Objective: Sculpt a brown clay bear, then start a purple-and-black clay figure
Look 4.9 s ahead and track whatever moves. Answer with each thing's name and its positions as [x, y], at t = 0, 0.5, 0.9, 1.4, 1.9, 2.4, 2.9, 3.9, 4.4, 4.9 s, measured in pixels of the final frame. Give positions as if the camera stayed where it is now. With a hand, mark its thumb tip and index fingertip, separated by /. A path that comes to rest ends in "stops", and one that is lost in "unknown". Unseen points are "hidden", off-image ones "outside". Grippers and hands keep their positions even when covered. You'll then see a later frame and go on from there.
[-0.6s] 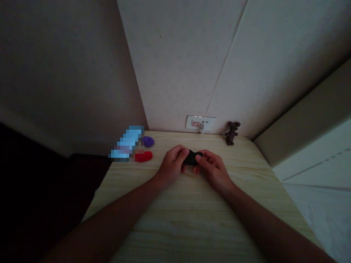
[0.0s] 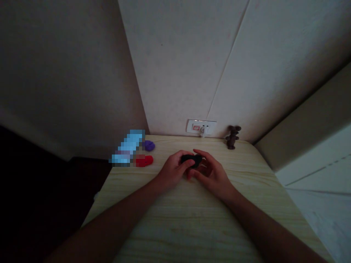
large piece of black clay: [192, 161] [194, 161] [195, 162] [201, 170] [205, 170] [201, 170] [204, 173] [207, 172] stops
left hand: [196, 160]/[194, 157] [197, 162]/[194, 162] [198, 166]/[198, 161] [200, 171]/[193, 169] [196, 168]/[192, 168] [195, 167]/[191, 163] [198, 169]/[195, 167] [197, 173]/[192, 171] [195, 170]/[190, 169] [194, 169]/[190, 168]
right hand: [191, 171]/[193, 152] [195, 167]/[193, 161] [195, 166]/[195, 161] [192, 174]/[195, 171] [195, 171]/[198, 170] [195, 172]/[195, 162] [196, 173]/[194, 172] [193, 173]/[195, 174] [195, 172]/[196, 172] [196, 171]/[198, 172]

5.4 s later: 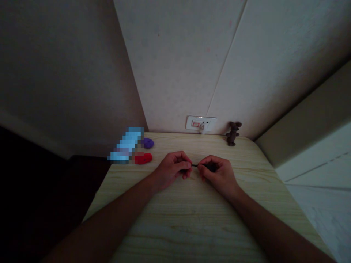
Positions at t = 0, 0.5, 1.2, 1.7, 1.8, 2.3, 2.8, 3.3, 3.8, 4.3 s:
large piece of black clay: [210, 167] [210, 166] [209, 166] [207, 167] [207, 167] [218, 159] [215, 165] [215, 163] [215, 166] hidden
left hand: [194, 165]/[189, 164] [194, 165]/[189, 164] [195, 166]/[191, 164] [195, 167]/[191, 164] [195, 167]/[191, 165] [194, 166]/[191, 164] [188, 162]/[185, 169] [193, 161]/[196, 159] [191, 165]/[194, 160] [191, 163]/[198, 158]
right hand: [196, 166]/[199, 168] [196, 165]/[201, 166] [196, 166]/[195, 164] [193, 169]/[192, 165] [194, 169]/[194, 166] [203, 157]/[204, 157] [210, 149]/[210, 165] [199, 160]/[200, 153] [209, 149]/[207, 164] [202, 157]/[202, 151]

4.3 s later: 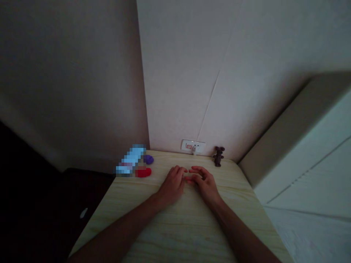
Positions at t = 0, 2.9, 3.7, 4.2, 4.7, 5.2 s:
left hand: [183, 179]/[189, 175] [228, 140]/[233, 135] [229, 142]/[239, 142] [221, 142]/[237, 136] [185, 130]/[198, 123] [227, 143]/[242, 149]
right hand: [191, 174]/[192, 169] [208, 176]/[218, 118] [224, 177]/[220, 112] [219, 154]/[213, 108] [178, 183]/[183, 128] [214, 174]/[203, 118]

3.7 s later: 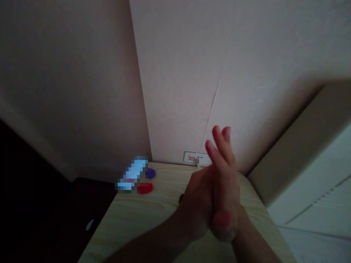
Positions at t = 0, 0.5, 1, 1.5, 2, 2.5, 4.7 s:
left hand: [231, 168]/[242, 167] [221, 170]/[240, 160] [182, 153]/[198, 141] [228, 171]/[247, 175] [216, 170]/[214, 151] [209, 166]/[207, 148] [217, 173]/[235, 168]
right hand: [223, 224]/[217, 139] [218, 189]/[209, 132] [172, 222]/[179, 153] [212, 217]/[199, 145] [221, 176]/[214, 131] [258, 166]/[220, 135] [216, 221]/[207, 142]

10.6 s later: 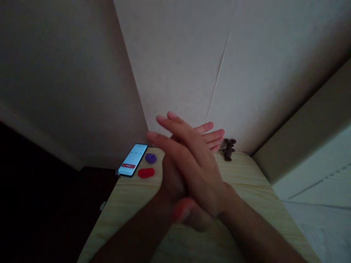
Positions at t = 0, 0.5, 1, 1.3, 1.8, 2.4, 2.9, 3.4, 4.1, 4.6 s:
large piece of black clay: hidden hidden [214, 149] [220, 147] [206, 129] [204, 128] [204, 132] [203, 125] [198, 128] [197, 134]
left hand: [196, 125]/[201, 111] [196, 123]/[206, 115] unknown
right hand: [173, 220]/[148, 136] [184, 184]/[163, 120] [247, 127]/[223, 88] [259, 108]/[234, 91] [211, 126]/[203, 120] [207, 137]/[208, 124] [203, 132]/[205, 128] [200, 136]/[207, 122] [200, 131]/[197, 120] [201, 130]/[199, 125]

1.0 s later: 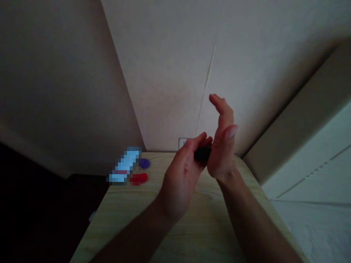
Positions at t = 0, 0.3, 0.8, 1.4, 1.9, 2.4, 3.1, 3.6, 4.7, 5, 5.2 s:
large piece of black clay: [202, 153] [209, 151] [194, 135] [192, 133] [193, 138] [192, 131] [187, 133] [187, 139] [193, 136] [184, 127] [185, 130]
right hand: [230, 133]/[209, 96] [241, 114]/[220, 98] [199, 131]/[191, 126] [195, 142]/[196, 130] [192, 137]/[194, 133] [188, 141]/[195, 128] [188, 136]/[186, 126] [190, 135]/[188, 130] [195, 121]/[192, 141] [183, 136]/[187, 135] [186, 136]/[188, 137]

